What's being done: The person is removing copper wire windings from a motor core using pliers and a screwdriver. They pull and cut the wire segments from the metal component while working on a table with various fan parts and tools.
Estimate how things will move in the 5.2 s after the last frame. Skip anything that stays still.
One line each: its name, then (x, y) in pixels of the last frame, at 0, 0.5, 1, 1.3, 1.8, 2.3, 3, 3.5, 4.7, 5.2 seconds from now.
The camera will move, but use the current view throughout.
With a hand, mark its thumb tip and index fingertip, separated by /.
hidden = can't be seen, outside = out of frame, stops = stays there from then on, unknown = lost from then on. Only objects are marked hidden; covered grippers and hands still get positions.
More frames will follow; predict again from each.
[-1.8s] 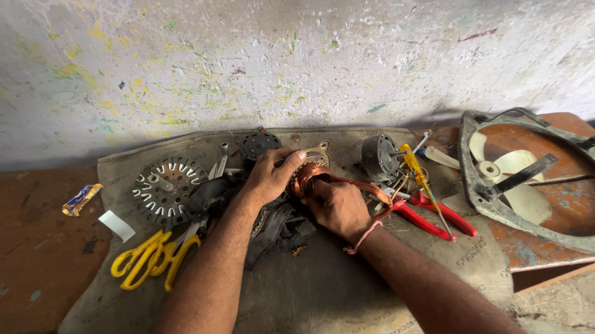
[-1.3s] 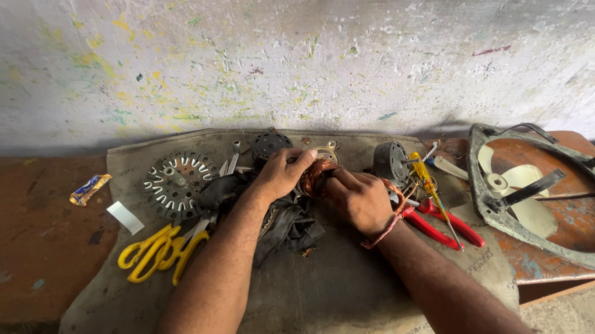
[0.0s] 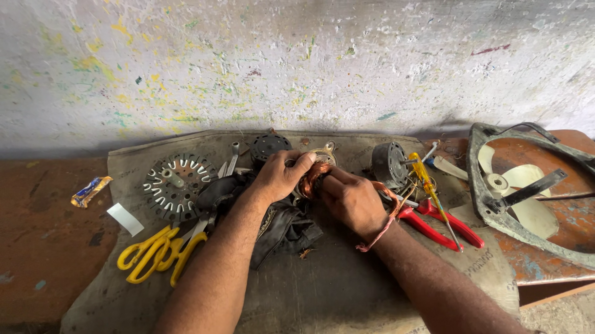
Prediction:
yellow-handled screwdriver: (429, 188) (429, 188) (429, 188) (429, 188) (431, 185) (396, 236) (374, 242) (367, 234) (354, 244) (344, 250)
left hand: (313, 156)/(310, 158) (313, 156)/(309, 159) (312, 155)/(319, 159) (317, 158)/(314, 155) (315, 162)/(311, 159) (309, 154)/(307, 152) (309, 154)/(303, 154) (308, 152)/(301, 156) (305, 148)/(299, 155) (303, 144)/(304, 157)
right hand: (323, 195)/(327, 190) (325, 208)/(326, 194) (324, 203)/(328, 196) (324, 205)/(333, 197) (449, 195)/(448, 195) (386, 229)/(381, 227) (353, 231)/(344, 209) (341, 219)/(341, 206) (342, 224)/(331, 205) (336, 227)/(325, 209)

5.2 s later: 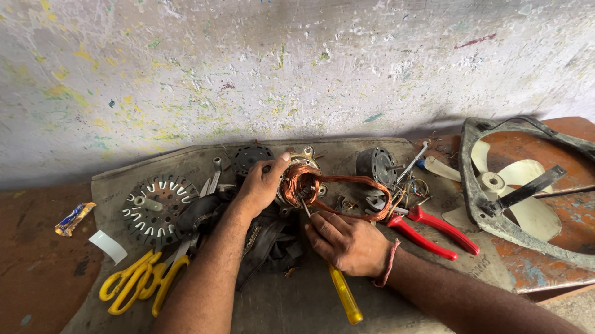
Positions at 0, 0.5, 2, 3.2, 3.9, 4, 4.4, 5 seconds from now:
motor core with copper windings: (298, 182) (299, 181) (302, 178) (307, 178) (303, 182) (299, 180) (303, 187) (313, 178)
yellow-handled screwdriver: (333, 267) (335, 264) (445, 192) stops
left hand: (286, 156)/(292, 167) (286, 155)/(294, 171) (294, 158)/(296, 160) (298, 162)/(302, 165) (290, 156)/(298, 160) (288, 151)/(294, 153) (297, 160)/(301, 159) (307, 168)/(288, 136)
right hand: (324, 243)/(310, 225) (326, 241)/(309, 222) (305, 197)/(306, 193) (311, 197)/(311, 190) (416, 169)/(413, 171) (410, 180)/(430, 157) (323, 212)/(332, 192) (329, 214)/(325, 189)

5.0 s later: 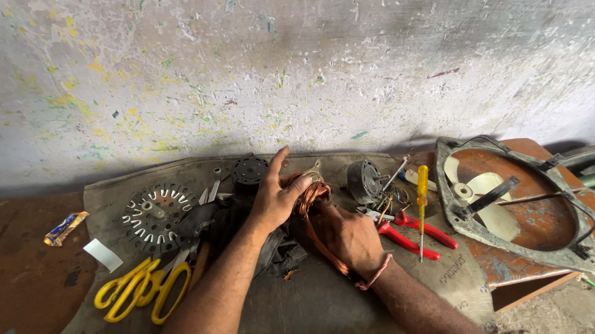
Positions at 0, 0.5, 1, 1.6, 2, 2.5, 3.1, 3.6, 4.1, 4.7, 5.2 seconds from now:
yellow-handled screwdriver: (422, 200) (422, 200) (422, 200) (422, 200) (422, 200) (422, 200) (422, 200) (422, 200) (422, 200) (421, 200) (482, 192)
left hand: (306, 181)/(284, 153) (307, 197)/(302, 170) (307, 196)/(297, 171) (307, 192)/(293, 170) (308, 192)/(295, 175) (309, 191)/(301, 179) (307, 189)/(303, 178) (306, 189)/(301, 180) (306, 190)/(299, 178) (303, 187)/(296, 174) (302, 186)/(297, 174)
right hand: (324, 223)/(320, 201) (326, 226)/(317, 208) (329, 231)/(320, 218) (328, 228)/(323, 216) (327, 228)/(322, 217) (324, 228)/(323, 216) (324, 226)/(319, 206) (323, 224)/(317, 212) (324, 223)/(320, 211) (406, 199)/(418, 200) (460, 211)/(474, 208)

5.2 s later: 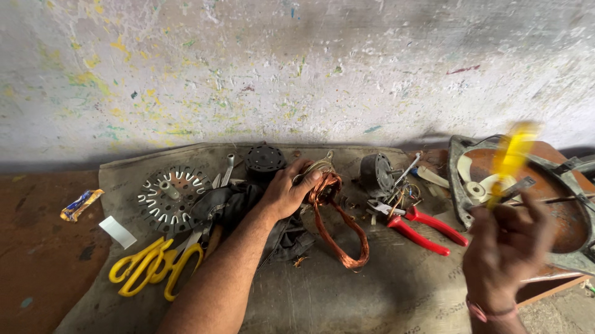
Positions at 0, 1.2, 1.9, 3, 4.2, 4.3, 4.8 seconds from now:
yellow-handled screwdriver: (498, 188) (404, 217) (404, 209) (404, 209) (359, 215) (352, 204) (406, 219)
right hand: (475, 207)/(489, 204) (419, 193)/(413, 189) (336, 210)/(332, 198) (419, 197)/(407, 191) (385, 224)/(352, 204) (383, 213)/(365, 209) (350, 215)/(349, 206)

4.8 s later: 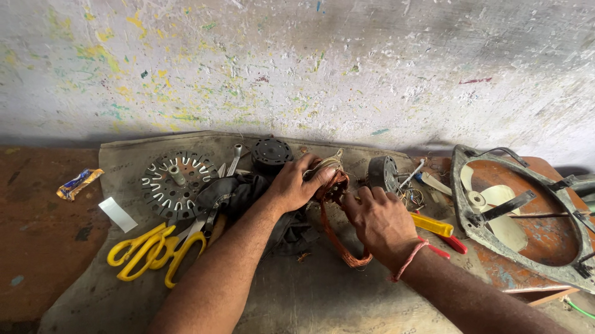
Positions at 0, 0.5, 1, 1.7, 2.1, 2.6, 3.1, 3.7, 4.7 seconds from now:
yellow-handled screwdriver: (416, 220) (408, 223) (408, 227) (412, 235) (417, 242) (416, 233) (411, 233) (413, 242) (412, 240)
right hand: (358, 212)/(357, 204) (354, 222)/(353, 201) (350, 222)/(352, 200) (358, 215)/(355, 207) (362, 220)/(354, 202) (358, 212)/(353, 203) (355, 218)/(356, 208) (354, 219)/(348, 198) (348, 211)/(346, 197)

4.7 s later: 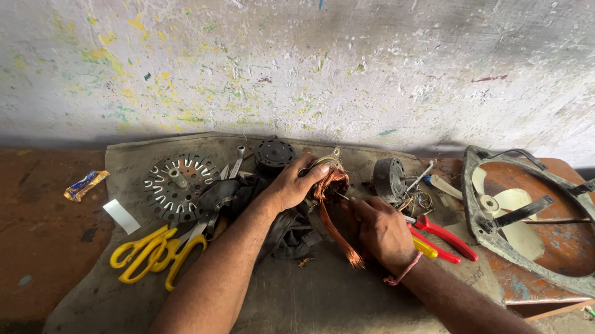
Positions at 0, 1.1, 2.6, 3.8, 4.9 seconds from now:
yellow-handled screwdriver: (418, 245) (416, 236) (438, 206) stops
red-handled pliers: (423, 229) (423, 229) (423, 229) (421, 248) (370, 216)
left hand: (326, 166)/(326, 160) (323, 165)/(312, 156) (338, 178)/(326, 165) (334, 176)/(322, 166) (342, 175)/(327, 166)
right hand: (352, 214)/(350, 199) (355, 214)/(351, 197) (337, 214)/(347, 209) (424, 266)/(427, 242) (384, 233)/(392, 213)

